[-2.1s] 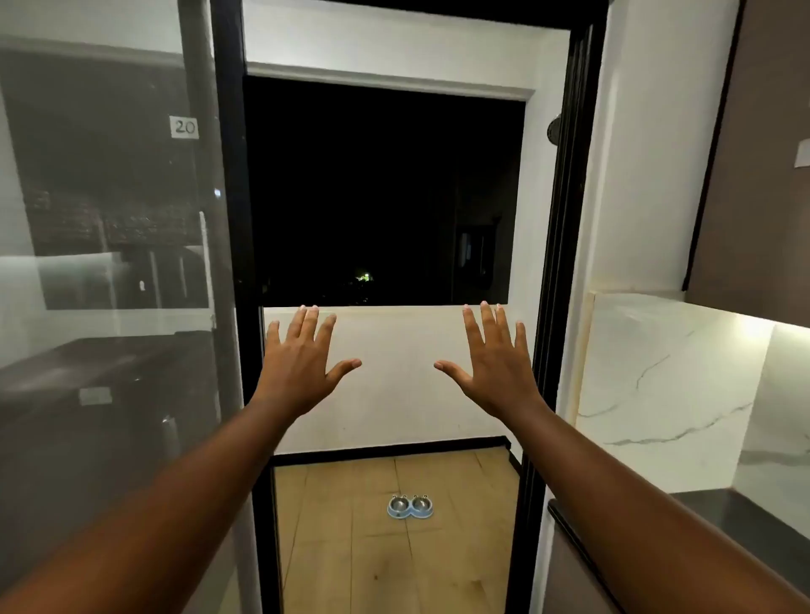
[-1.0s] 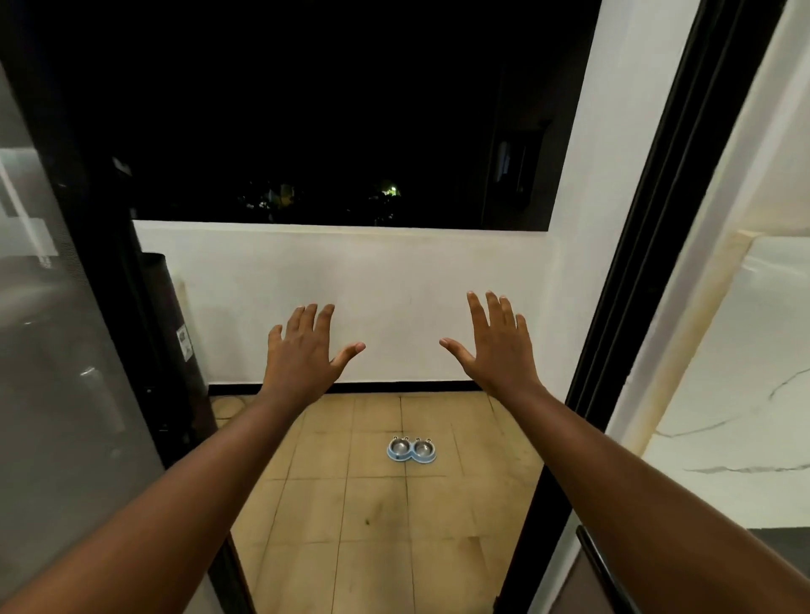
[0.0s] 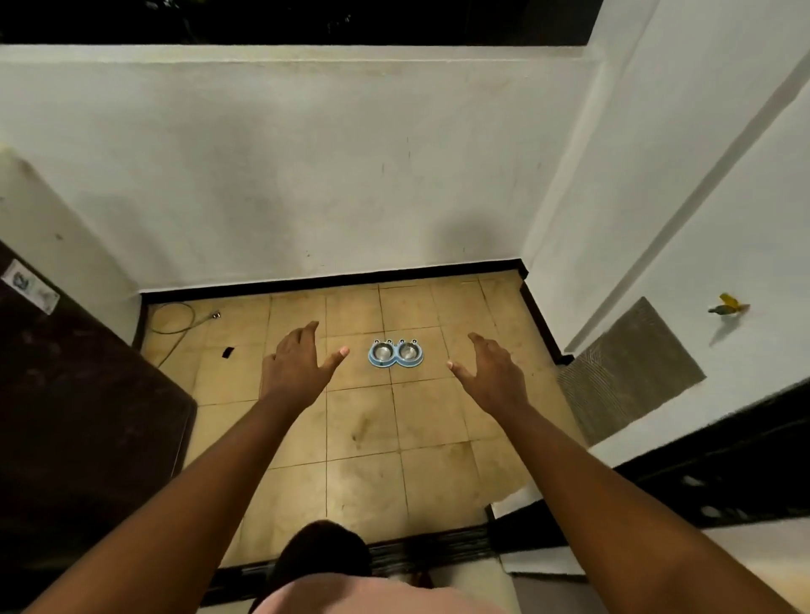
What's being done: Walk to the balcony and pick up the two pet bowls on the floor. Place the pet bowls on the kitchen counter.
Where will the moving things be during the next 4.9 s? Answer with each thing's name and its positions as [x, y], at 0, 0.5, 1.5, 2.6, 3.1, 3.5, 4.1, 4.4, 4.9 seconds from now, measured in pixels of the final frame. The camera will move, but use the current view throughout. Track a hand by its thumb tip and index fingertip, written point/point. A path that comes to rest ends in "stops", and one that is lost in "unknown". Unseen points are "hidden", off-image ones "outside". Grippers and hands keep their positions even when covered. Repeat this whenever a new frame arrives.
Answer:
small steel pet bowl: [382, 353] [382, 353] [382, 353] [379, 338] [376, 277] [382, 250] [425, 294] [452, 366] [531, 549]
small steel pet bowl: [409, 352] [409, 352] [409, 352] [411, 335] [418, 284] [421, 261] [443, 316] [460, 406] outside
left hand: [344, 346]/[312, 322] [354, 267]/[332, 257] [379, 295]/[371, 307] [373, 343]/[372, 344] [370, 277]/[368, 282] [374, 247]/[371, 252] [416, 281]/[414, 288] [444, 345]/[443, 351] [528, 512]/[530, 520]
right hand: [451, 363]/[473, 336] [436, 283]/[457, 274] [426, 303]/[430, 305] [419, 344]/[421, 339] [426, 296]/[432, 298] [429, 278]/[435, 280] [451, 348]/[459, 351] [461, 458]/[471, 459] outside

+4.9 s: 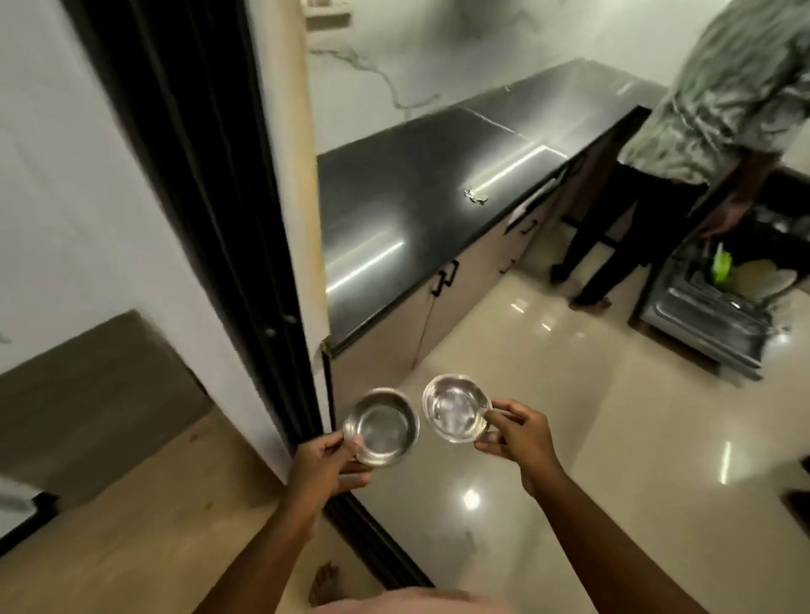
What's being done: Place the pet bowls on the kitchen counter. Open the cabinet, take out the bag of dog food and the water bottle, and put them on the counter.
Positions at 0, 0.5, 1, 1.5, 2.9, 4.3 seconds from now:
small steel pet bowl: [381, 427] [417, 345] [401, 285] [356, 287] hidden hidden
small steel pet bowl: [457, 408] [511, 330] [513, 236] [437, 223] [457, 172] hidden
left hand: [358, 440]/[360, 437] [411, 348]/[406, 345] [411, 276]/[398, 279] [362, 273]/[355, 273] [426, 48]/[404, 29] outside
right hand: [483, 418]/[484, 412] [526, 347]/[527, 344] [511, 256]/[509, 255] [441, 244]/[438, 243] [463, 6]/outside outside

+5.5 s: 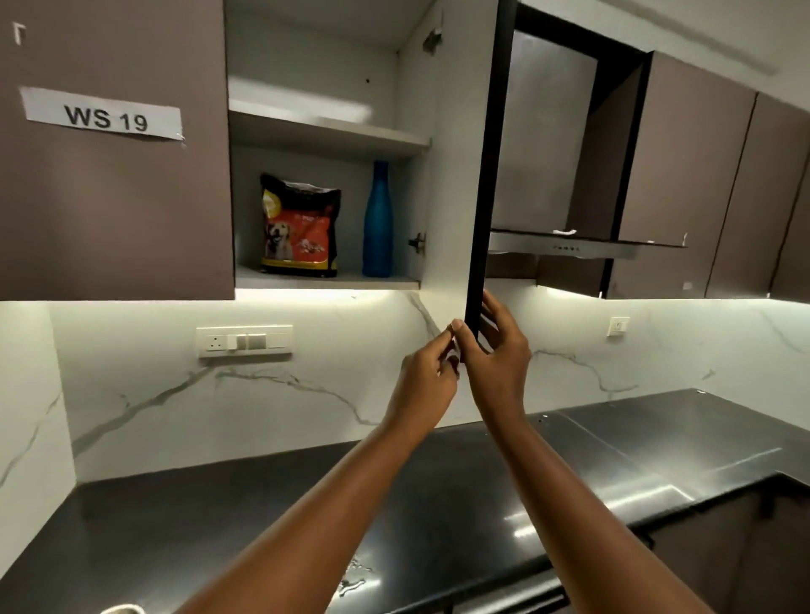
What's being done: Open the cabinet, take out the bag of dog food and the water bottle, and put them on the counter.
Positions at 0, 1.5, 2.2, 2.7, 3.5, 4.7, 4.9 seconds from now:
brown cabinet door with paper sheet: [466, 158] [401, 303] stops
red and black dog food bag: [300, 228] [300, 228] [307, 231] [307, 230] [292, 275] [261, 536] [260, 537]
left hand: [459, 358]/[454, 321] [345, 311]/[325, 295] [296, 264]/[269, 239] [298, 270]/[288, 252] [286, 323]/[260, 297] [221, 607]/[219, 565] [217, 613]/[216, 570]
right hand: [456, 321]/[481, 288] [370, 314]/[380, 302] [310, 256]/[334, 235] [309, 261]/[331, 240] [304, 318]/[330, 286] [277, 592]/[296, 532] [271, 592]/[294, 533]

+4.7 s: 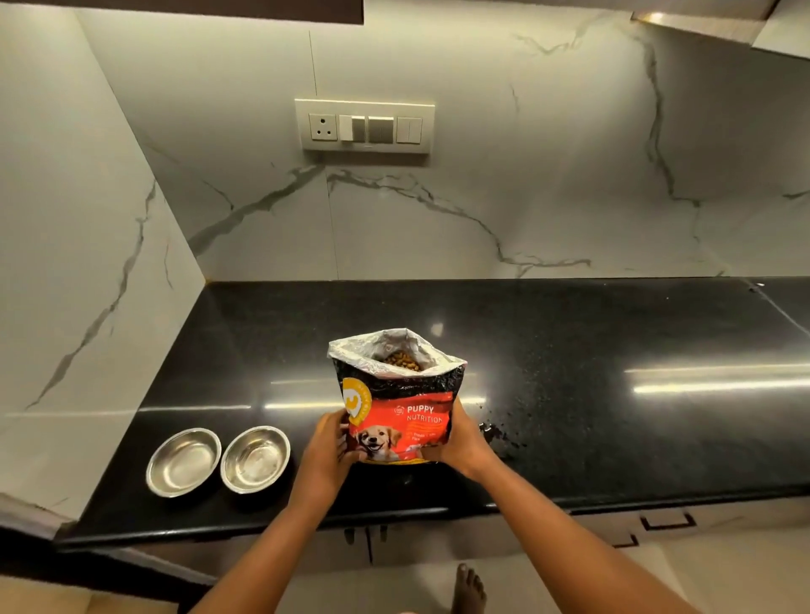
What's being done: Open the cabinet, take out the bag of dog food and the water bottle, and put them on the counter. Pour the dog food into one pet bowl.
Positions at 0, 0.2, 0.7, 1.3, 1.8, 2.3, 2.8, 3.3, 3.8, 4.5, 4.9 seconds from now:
blue plastic water bottle: outside outside outside outside outside outside outside [726, 31] [594, 317] [537, 389] [543, 391]
left hand: [358, 458]/[352, 416] [353, 462]/[348, 417] [341, 414]/[335, 383] [465, 97]/[473, 64] outside outside outside [562, 185]/[548, 128] [522, 379]/[510, 340] [503, 428]/[492, 397] [498, 447]/[491, 421]
right hand: [416, 460]/[434, 396] [412, 463]/[433, 399] [469, 432]/[489, 369] [582, 119]/[630, 65] outside outside outside [622, 159]/[700, 101] [553, 380]/[596, 333] [518, 432]/[542, 391] [527, 459]/[549, 445]

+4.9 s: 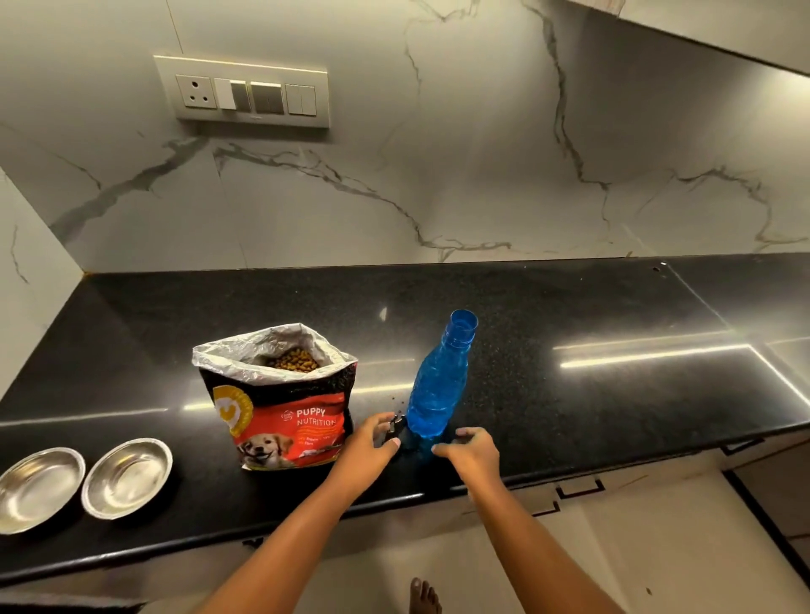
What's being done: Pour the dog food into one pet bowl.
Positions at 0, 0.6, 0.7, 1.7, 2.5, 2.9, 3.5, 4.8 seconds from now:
red and black dog food bag: [282, 400] [284, 410] [282, 409] [181, 410] [89, 446] [60, 454] [57, 461] [102, 458]
left hand: [397, 441]/[394, 414] [260, 489]/[242, 474] [253, 483]/[225, 451] [216, 463]/[202, 439] [164, 491]/[171, 465] [139, 494]/[162, 463] [144, 498]/[161, 469] [170, 506]/[164, 481]
right hand: [430, 449]/[454, 433] [314, 469]/[341, 398] [310, 468]/[334, 396] [224, 429]/[220, 356] [115, 454]/[127, 386] [88, 459]/[107, 387] [79, 465]/[104, 391] [178, 473]/[148, 406]

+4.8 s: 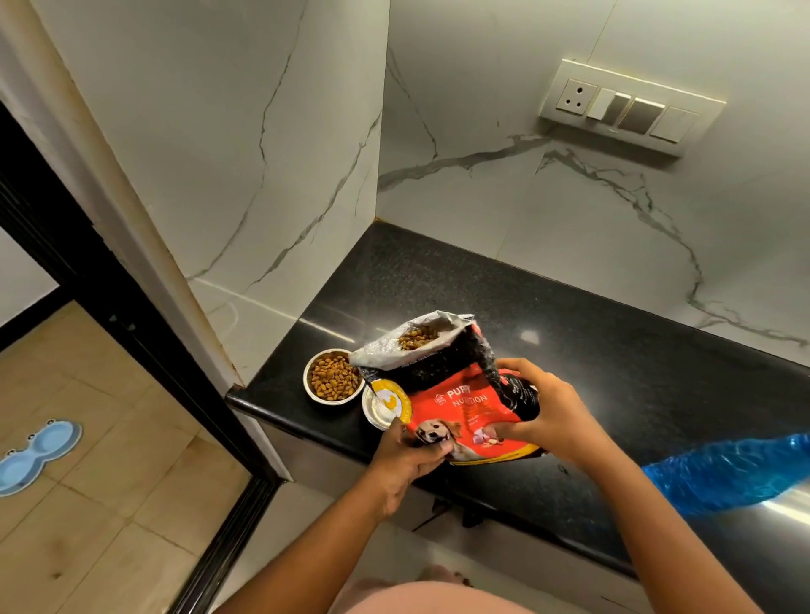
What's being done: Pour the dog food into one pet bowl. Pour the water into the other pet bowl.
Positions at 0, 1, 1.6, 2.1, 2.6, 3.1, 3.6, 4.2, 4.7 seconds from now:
red and black dog food bag: [445, 392] [561, 378] stops
blue plastic water bottle: [729, 475] [729, 475] [729, 475] [719, 472] [524, 433] [472, 436] [476, 445] [481, 447] [483, 447]
left hand: [455, 452]/[436, 424] [508, 417]/[500, 384] [630, 488]/[628, 454] [620, 480]/[615, 445] [463, 439]/[461, 419] [367, 429]/[360, 425] [378, 421]/[379, 425] stops
right hand: [487, 434]/[489, 368] [550, 449]/[574, 409] [681, 514]/[750, 508] [696, 472]/[746, 452] [540, 478]/[550, 397] [477, 476]/[475, 402] [480, 481]/[479, 407] [487, 486]/[486, 414] [487, 486]/[487, 414]

